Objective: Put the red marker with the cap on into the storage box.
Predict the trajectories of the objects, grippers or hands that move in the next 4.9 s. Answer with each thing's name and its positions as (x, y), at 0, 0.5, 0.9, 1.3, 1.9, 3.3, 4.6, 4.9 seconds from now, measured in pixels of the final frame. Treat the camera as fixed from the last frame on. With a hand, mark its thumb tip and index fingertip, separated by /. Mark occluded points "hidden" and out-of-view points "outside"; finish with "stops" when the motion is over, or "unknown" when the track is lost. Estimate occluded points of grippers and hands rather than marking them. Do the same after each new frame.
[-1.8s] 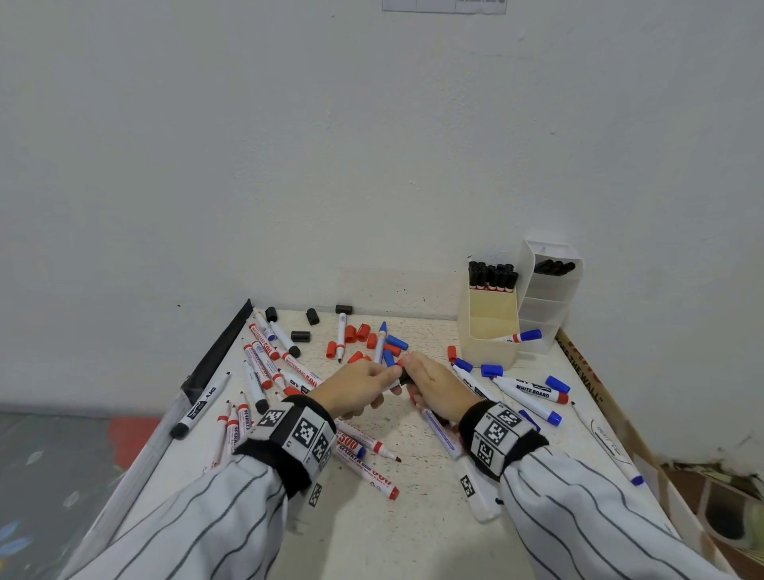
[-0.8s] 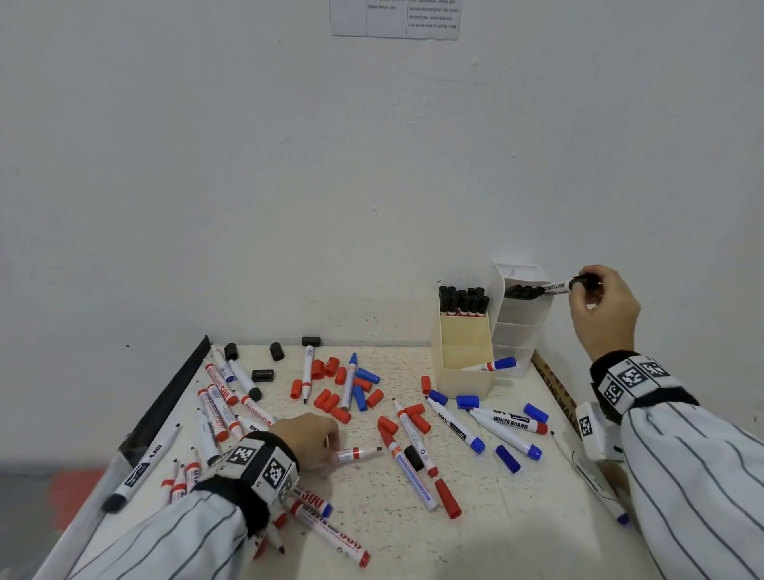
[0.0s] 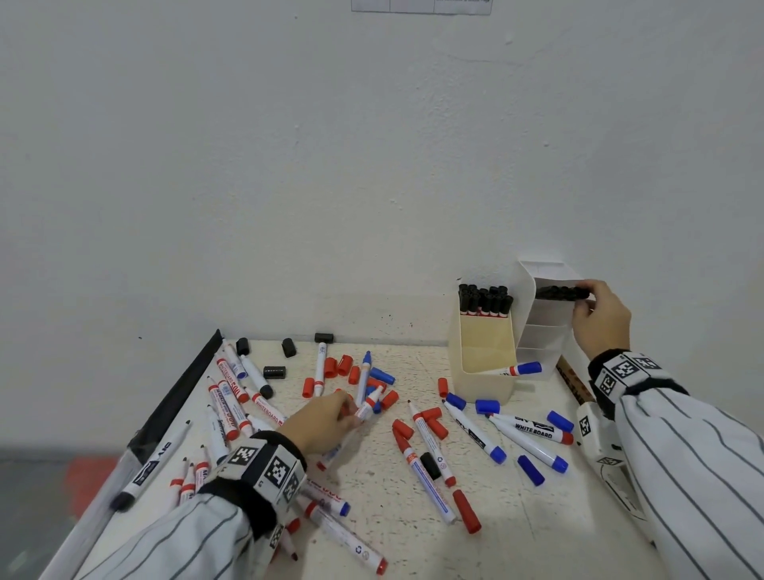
slim red marker: (356, 420) (322, 407) (305, 441) (309, 437) (327, 438) (319, 400) (507, 341) (507, 343)
small red cap: (431, 414) (431, 414) (409, 407) (387, 400) (360, 411) (340, 368) (516, 330) (513, 334)
thick red whiteboard marker: hidden hidden hidden hidden hidden (246, 537) (299, 432) (291, 439)
left hand: (362, 416)/(358, 414) (328, 389)/(330, 390) (318, 419)/(313, 411) (311, 437)/(313, 427) (322, 433)/(332, 421) (224, 492)/(213, 508) (303, 410)/(296, 415) (296, 415)/(292, 419)
right hand: (587, 302)/(579, 285) (562, 297)/(554, 288) (414, 429)/(388, 408) (397, 398)/(381, 392) (361, 410)/(352, 405) (338, 348)/(340, 361) (516, 334)/(514, 327) (454, 379)/(456, 378)

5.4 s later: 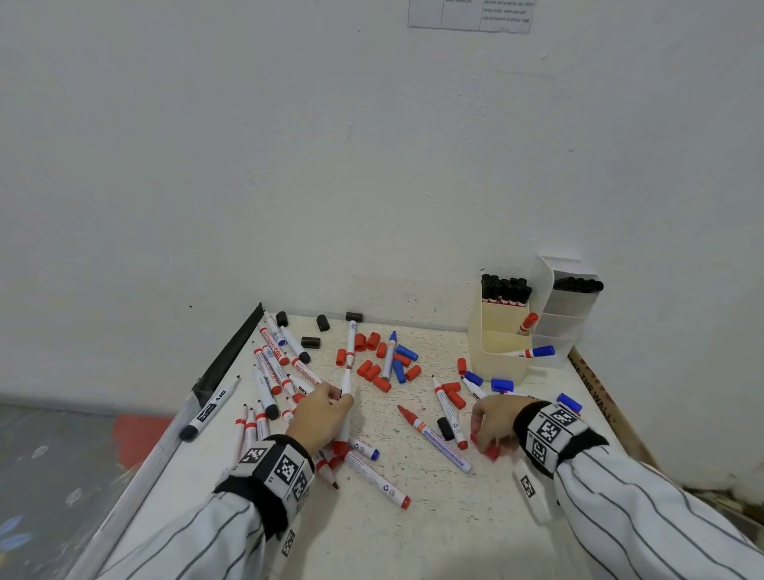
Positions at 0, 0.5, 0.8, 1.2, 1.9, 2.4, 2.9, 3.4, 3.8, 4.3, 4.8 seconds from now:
thick red whiteboard marker: (345, 410) (342, 408) (354, 393) (368, 406) (376, 418) (356, 420) (345, 415) (301, 401) (286, 385) (299, 375) (343, 381)
small red cap: (455, 398) (454, 377) (453, 365) (404, 387) (404, 389) (425, 382) (425, 382) hidden hidden hidden hidden
wide red cap: (374, 341) (374, 341) (374, 341) (374, 341) (374, 341) (374, 341) (374, 341) (374, 341) (370, 336) (367, 316) (373, 341)
left hand: (349, 390)/(343, 395) (348, 393)/(343, 397) (356, 394)/(352, 392) (373, 405)/(371, 397) (379, 415)/(378, 406) (365, 401)/(358, 403) (356, 398)/(343, 400) (308, 382)/(301, 387) (297, 370)/(284, 372) (311, 368)/(299, 366) (353, 384)/(344, 375)
right hand: (480, 450)/(473, 436) (456, 392)/(451, 391) (453, 366)/(440, 362) (398, 395)/(393, 383) (395, 388)/(392, 389) (479, 394)/(468, 381) (480, 407)/(471, 402) (407, 359)/(404, 353) (371, 345)/(363, 328) (357, 325)/(359, 313) (373, 349)/(370, 334)

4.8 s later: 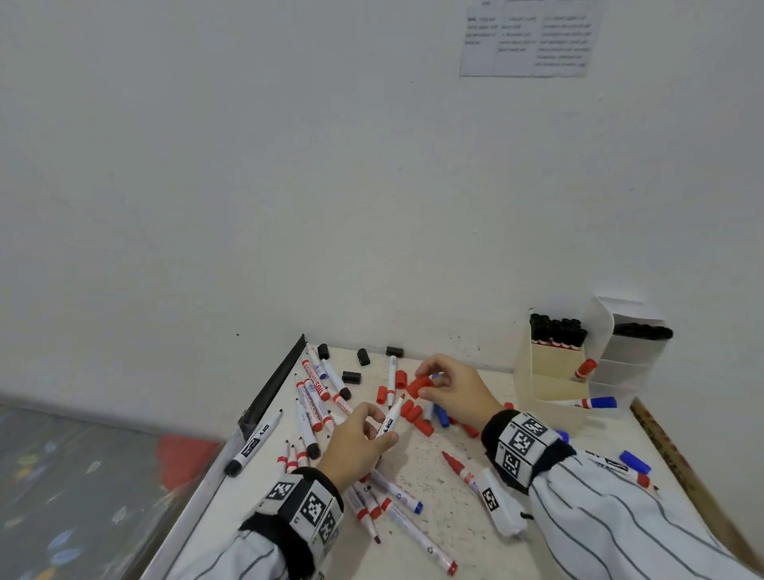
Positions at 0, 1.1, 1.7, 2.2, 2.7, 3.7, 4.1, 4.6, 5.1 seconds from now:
thick red whiteboard marker: (387, 426) (446, 444) (464, 448) (461, 448) (448, 442) (521, 378) (682, 375) (634, 380) (627, 382)
wide red cap: (419, 385) (461, 436) (475, 443) (471, 442) (458, 436) (544, 354) (715, 375) (650, 382) (642, 383)
slim red marker: hidden (315, 484) (315, 484) (315, 484) (315, 484) (295, 431) (395, 410) (423, 413) (423, 422)
left hand: (397, 429)/(388, 418) (452, 433)/(450, 436) (470, 437)/(457, 454) (467, 438)/(454, 456) (447, 426)/(450, 449) (298, 425)/(286, 441) (388, 390)/(380, 399) (410, 395)/(406, 402) (412, 407)/(408, 412)
right hand: (418, 392)/(416, 377) (456, 404)/(460, 423) (473, 412)/(474, 430) (466, 413)/(473, 432) (450, 408)/(453, 423) (532, 354)/(532, 335) (699, 371)/(701, 356) (652, 388)/(644, 378) (653, 392)/(651, 376)

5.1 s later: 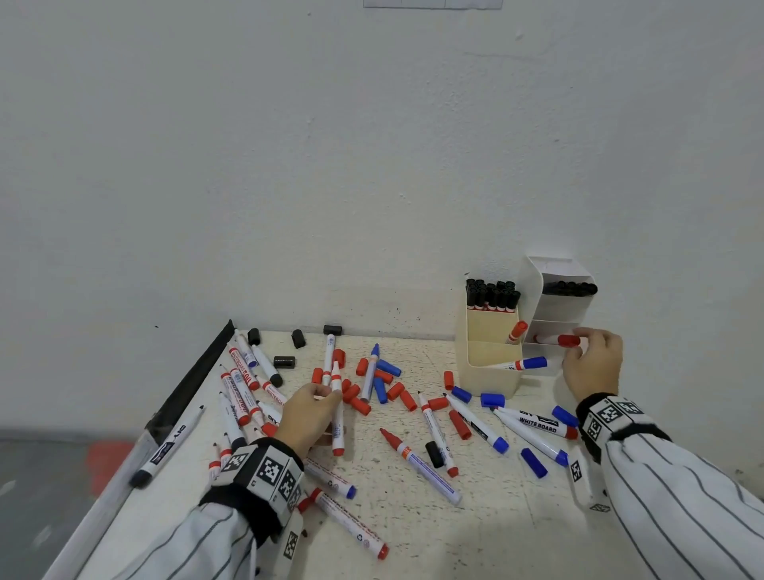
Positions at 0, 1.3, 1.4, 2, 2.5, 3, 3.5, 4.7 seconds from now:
slim red marker: (338, 409) (308, 414) (314, 418) (339, 410) (370, 409) (492, 322) (516, 333) (505, 336)
small red cap: (408, 399) (367, 357) (357, 366) (370, 388) (389, 392) (516, 303) (523, 322) (510, 328)
red marker with blue lettering: (420, 466) (420, 466) (420, 466) (420, 466) (420, 466) (424, 473) (436, 488) (324, 409)
left hand: (341, 389)/(338, 394) (309, 413)/(315, 404) (316, 415)/(323, 406) (348, 413)/(353, 397) (373, 402)/(382, 426) (399, 451)/(401, 437) (415, 449)/(411, 450) (325, 406)/(330, 376)
right hand: (580, 348)/(579, 333) (364, 362)/(364, 346) (358, 369)/(351, 346) (366, 360)/(375, 395) (387, 362)/(396, 398) (503, 302)/(500, 299) (519, 320)/(516, 320) (445, 401)/(431, 410)

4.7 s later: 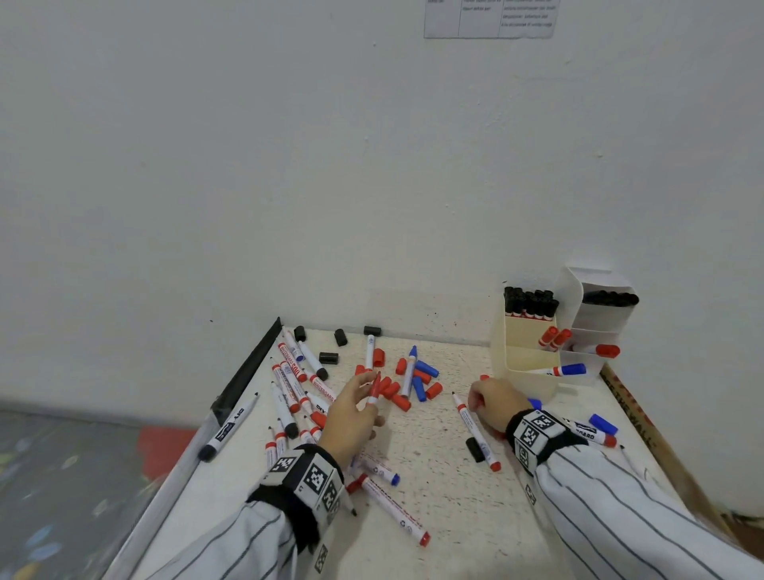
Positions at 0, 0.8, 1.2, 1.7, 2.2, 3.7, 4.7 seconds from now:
red marker with blue lettering: (371, 401) (374, 414) (376, 414) hidden hidden (416, 442) (431, 443)
small red cap: hidden (456, 397) (453, 437) (453, 437) (503, 525) hidden hidden
long red cap: (498, 426) (498, 426) (498, 426) (491, 430) (487, 486) (447, 426) (448, 425)
left hand: (374, 397)/(378, 370) (392, 397)/(391, 401) (391, 394)/(388, 409) (398, 395)/(393, 428) (397, 400)/(391, 438) (417, 443)/(423, 424) (423, 436)/(427, 461)
right hand: (483, 401)/(470, 409) (446, 395)/(442, 386) (487, 394)/(473, 390) (487, 429)/(498, 428) (473, 519)/(472, 498) (448, 419)/(441, 416) (448, 398)/(455, 427)

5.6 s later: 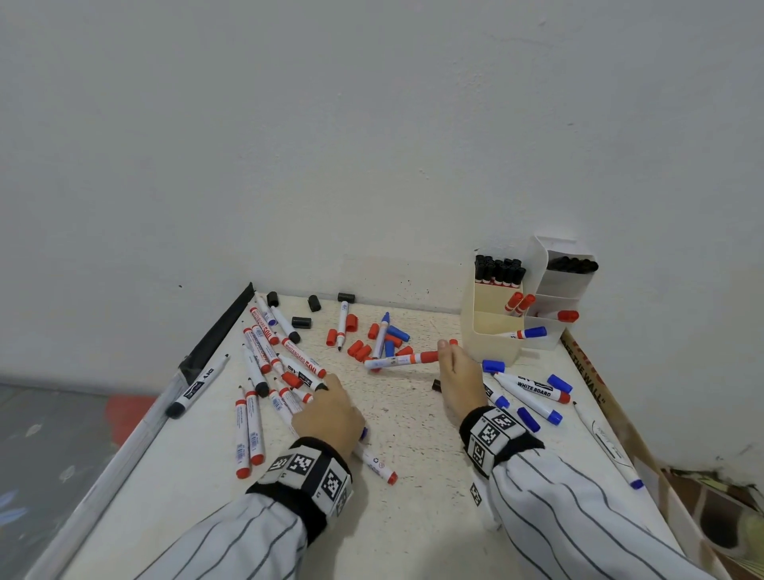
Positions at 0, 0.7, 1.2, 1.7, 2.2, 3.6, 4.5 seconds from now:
red marker with blue lettering: (403, 360) (410, 359) (457, 336) (530, 287) (506, 303) stops
long red cap: (433, 356) (438, 354) (480, 326) (551, 276) (515, 298) stops
slim red marker: (374, 463) (378, 455) (373, 405) (386, 382) (391, 388) (396, 365) (404, 365)
small red cap: hidden hidden (449, 371) (449, 371) (449, 371) (416, 341) (417, 351)
left hand: (348, 397)/(330, 374) (367, 401)/(347, 387) (371, 369)/(362, 356) (378, 352)/(372, 338) (385, 368)/(376, 350) (404, 370)/(406, 354) (401, 363)/(412, 382)
right hand: (439, 341)/(437, 368) (446, 339)/(442, 360) (489, 315)/(483, 322) (561, 273)/(555, 267) (524, 291)/(520, 291) (416, 345)/(414, 333) (411, 331)/(416, 352)

